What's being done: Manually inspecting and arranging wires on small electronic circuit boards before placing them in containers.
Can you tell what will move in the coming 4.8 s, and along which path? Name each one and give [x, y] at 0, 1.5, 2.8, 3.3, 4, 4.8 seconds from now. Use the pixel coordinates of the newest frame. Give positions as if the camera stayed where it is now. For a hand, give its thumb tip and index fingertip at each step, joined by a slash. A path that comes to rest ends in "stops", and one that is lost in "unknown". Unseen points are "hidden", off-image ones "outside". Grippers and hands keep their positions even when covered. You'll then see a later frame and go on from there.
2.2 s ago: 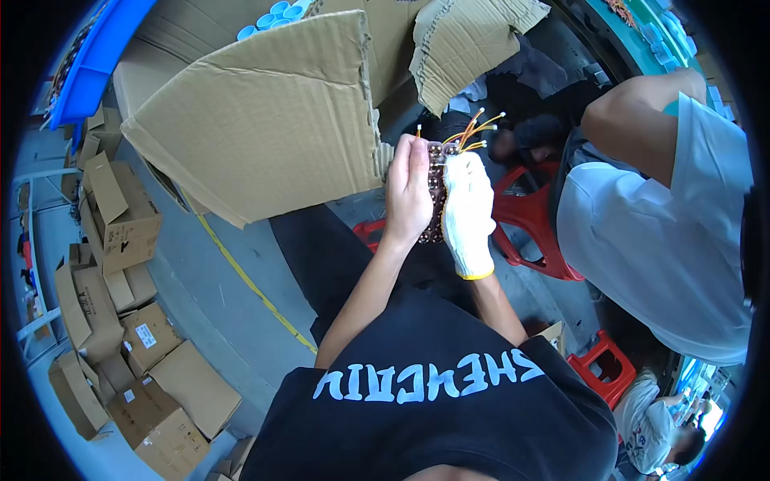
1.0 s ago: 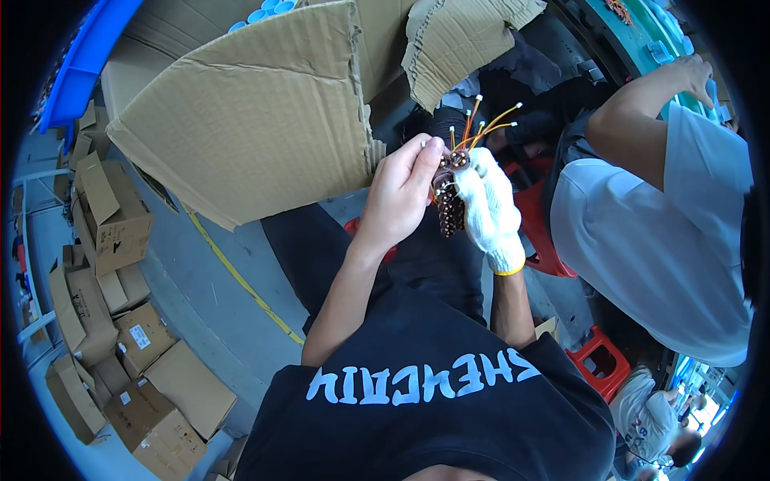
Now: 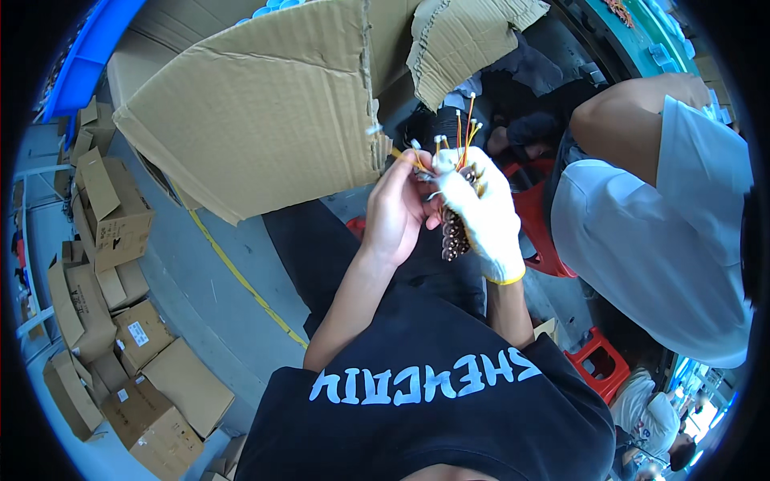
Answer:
narrow circuit board strips with orange wires: [455, 216] [463, 169] [452, 167] [448, 177] [431, 179] [431, 155]
left hand: [403, 151]/[430, 163] [427, 212]/[418, 205] [445, 150]/[438, 163] [443, 140]/[448, 149] [410, 125]/[421, 134] [446, 71]/[449, 75]
right hand: [448, 175]/[440, 165] [480, 150]/[468, 141] [462, 159]/[455, 152] [469, 149]/[462, 143] [534, 151]/[520, 146] [532, 171]/[514, 155]

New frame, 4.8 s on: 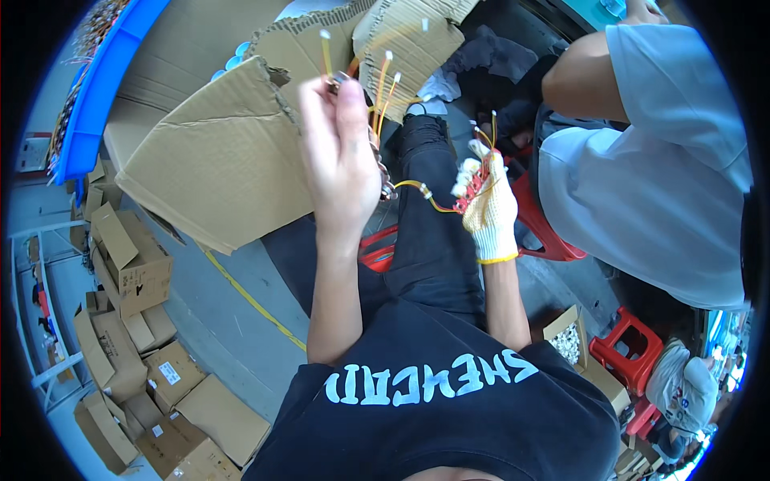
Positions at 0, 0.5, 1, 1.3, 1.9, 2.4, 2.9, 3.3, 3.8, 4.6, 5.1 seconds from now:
narrow circuit board strips with orange wires: [380, 168] [415, 189] [403, 185] [419, 188] [402, 214] [388, 211] [387, 209] [382, 201] [407, 214] [406, 202] [405, 208]
left hand: [350, 94]/[362, 94] [377, 155]/[392, 160] [383, 185]/[393, 183] [369, 195]/[373, 189] [393, 209]/[397, 210] [389, 206]/[386, 197] [381, 199]/[377, 197] [377, 195]/[367, 189] [383, 206]/[392, 215] [398, 200]/[405, 204] [370, 191]/[392, 197]
right hand: [497, 159]/[475, 148] [477, 222]/[477, 175] [401, 199]/[402, 167] [416, 203]/[416, 176] [408, 229]/[405, 194] [402, 224]/[399, 191] [392, 221]/[394, 190] [393, 210]/[399, 183] [414, 222]/[413, 194] [412, 218]/[414, 191] [404, 225]/[409, 190]

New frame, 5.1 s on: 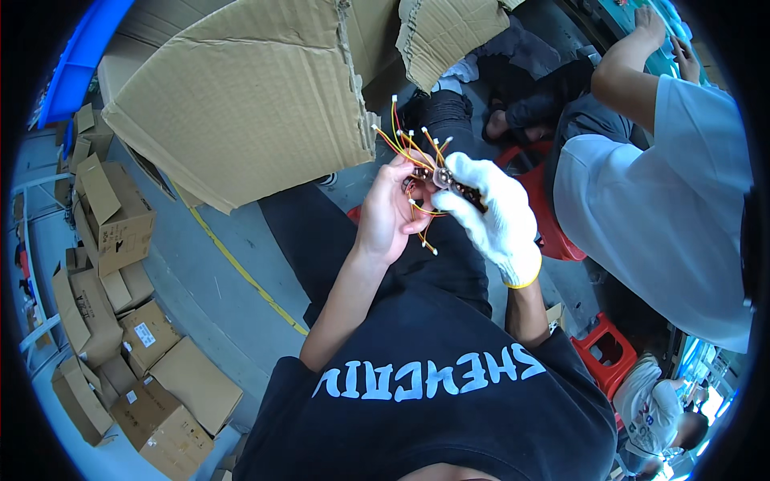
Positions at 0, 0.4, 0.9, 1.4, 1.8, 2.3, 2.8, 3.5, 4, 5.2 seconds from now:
narrow circuit board strips with orange wires: [445, 183] [445, 190] [442, 174] [449, 185] [450, 170] [455, 175] [437, 180] [435, 178] [437, 176] [445, 163]
left hand: [410, 158]/[430, 168] [426, 167]/[437, 176] [417, 158]/[427, 157] [443, 167]/[445, 179] [422, 155]/[432, 169] [442, 166]/[445, 178] [416, 154]/[425, 166] [423, 152]/[430, 166] [442, 165]/[442, 176] [443, 145]/[454, 156]
right hand: [442, 200]/[456, 165] [434, 208]/[455, 170] [457, 187]/[461, 158] [448, 212]/[461, 163] [453, 188]/[472, 149] [442, 207]/[465, 150] [458, 192]/[474, 151] [454, 194]/[467, 153] [452, 190]/[462, 151] [467, 182]/[482, 154]

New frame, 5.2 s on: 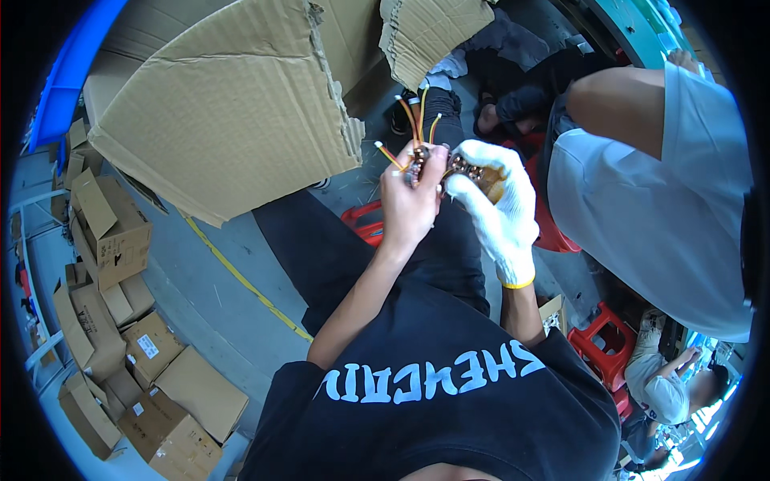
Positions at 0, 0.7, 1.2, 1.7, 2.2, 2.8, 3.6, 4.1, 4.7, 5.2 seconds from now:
narrow circuit board strips with orange wires: [433, 165] [420, 169] [421, 168] [426, 159] [314, 41] hidden hidden hidden hidden hidden
left hand: [430, 147]/[443, 157] [422, 148]/[435, 153] [424, 145]/[442, 151] [421, 128]/[446, 135] outside unknown
right hand: [456, 184]/[470, 154] [440, 181]/[447, 160] [449, 189]/[461, 162] [455, 184]/[463, 165] [409, 106]/[432, 48] [456, 75]/[457, 69] [456, 115]/[457, 116] [434, 124]/[434, 127] [425, 127]/[425, 130] [435, 123]/[434, 117]

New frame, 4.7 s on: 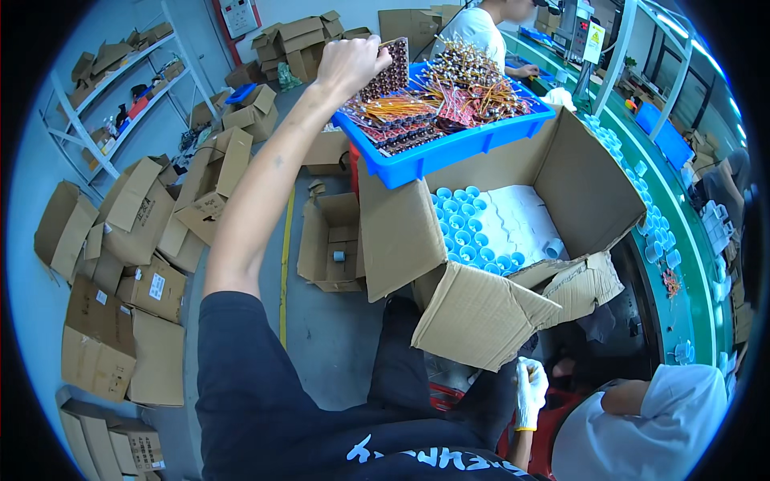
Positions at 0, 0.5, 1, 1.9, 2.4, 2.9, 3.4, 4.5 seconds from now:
wide circuit board panel with orange wires: [380, 72] [331, 2] [523, 292] [530, 399] [530, 392] [531, 392] [521, 404] [522, 400]
left hand: [386, 50]/[370, 53] outside [468, 308]/[470, 267] [527, 367]/[527, 370] [532, 356]/[531, 362] [536, 354]/[536, 361] [520, 373]/[515, 376] [532, 383]/[528, 383]
right hand: [523, 363]/[521, 364] [529, 363]/[529, 359] [511, 405]/[517, 363] [525, 404]/[538, 381] [524, 395]/[537, 378] [527, 396]/[540, 379] [548, 396]/[567, 386] [538, 395]/[540, 389]

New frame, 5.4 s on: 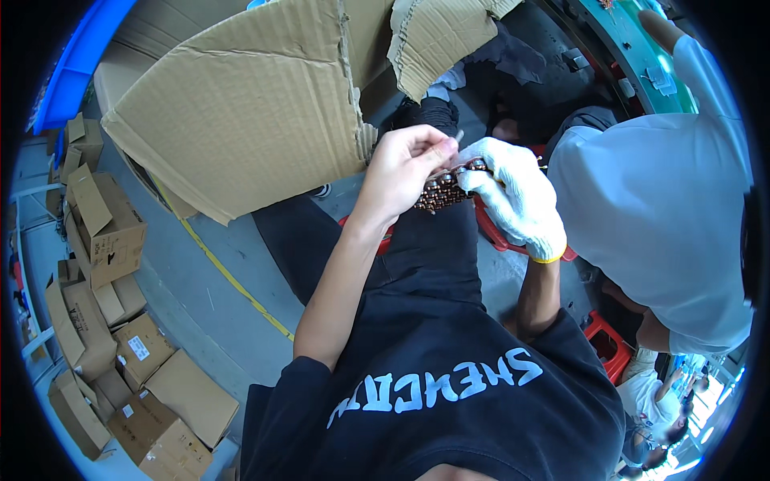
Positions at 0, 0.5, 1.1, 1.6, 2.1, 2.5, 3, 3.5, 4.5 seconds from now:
left hand: [452, 147]/[454, 153] [441, 163]/[437, 163] [427, 148]/[421, 148] [434, 173]/[428, 178] [420, 178]/[421, 181] [420, 177]/[421, 183] [415, 175]/[418, 184] [410, 173]/[414, 177] [413, 143]/[400, 144]
right hand: [470, 173]/[471, 167] [451, 186]/[458, 172] [469, 176]/[477, 164] [459, 184]/[466, 171] [448, 159]/[458, 134] [435, 182]/[440, 163] [440, 181]/[444, 163] [443, 181]/[454, 160] [436, 190]/[459, 156]

